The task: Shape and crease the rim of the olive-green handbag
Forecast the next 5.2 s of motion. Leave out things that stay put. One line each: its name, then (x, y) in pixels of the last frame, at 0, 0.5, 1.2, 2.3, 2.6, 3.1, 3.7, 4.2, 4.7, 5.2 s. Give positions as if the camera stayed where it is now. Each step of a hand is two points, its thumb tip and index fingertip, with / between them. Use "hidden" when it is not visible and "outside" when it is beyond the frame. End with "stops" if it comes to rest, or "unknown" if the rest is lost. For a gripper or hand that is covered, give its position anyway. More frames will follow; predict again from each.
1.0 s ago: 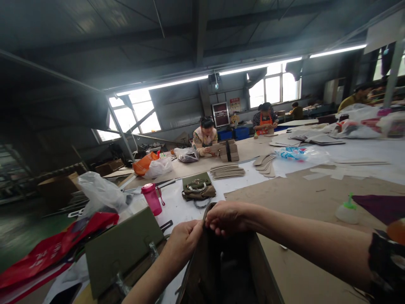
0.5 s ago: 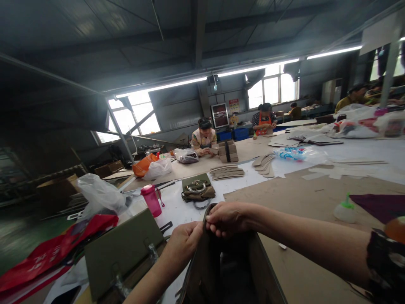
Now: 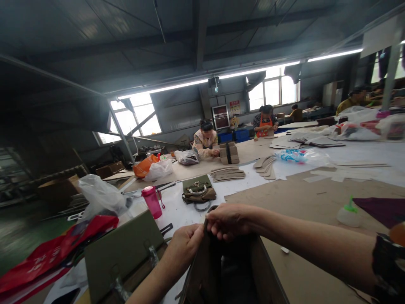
large open olive-green handbag: (232, 267) (232, 266) (233, 264) (232, 263) (234, 260) (227, 255) (210, 255) (210, 252) stops
left hand: (205, 225)/(203, 243) (206, 225)/(212, 235) (206, 223)/(204, 238) (208, 219)/(209, 237) (213, 235)/(216, 235) (200, 241)/(207, 241) (197, 231)/(201, 221) (198, 222)/(203, 224) (198, 221)/(203, 229) (199, 221)/(199, 233)
right hand: (209, 219)/(210, 230) (213, 225)/(211, 230) (216, 226)/(214, 230) (214, 223)/(212, 230) (218, 210)/(215, 213) (222, 220)/(218, 223) (214, 225)/(209, 222) (209, 221)/(209, 223) stops

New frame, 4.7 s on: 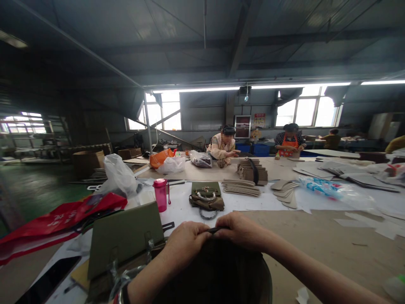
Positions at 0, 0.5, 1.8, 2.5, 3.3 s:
left hand: (209, 234)/(212, 244) (209, 234)/(207, 247) (203, 248)/(210, 246) (205, 248)/(207, 259) (215, 244)/(224, 248)
right hand: (218, 236)/(218, 239) (218, 236)/(219, 239) (220, 239)/(223, 244) (215, 242)/(220, 245) (229, 238)/(229, 243)

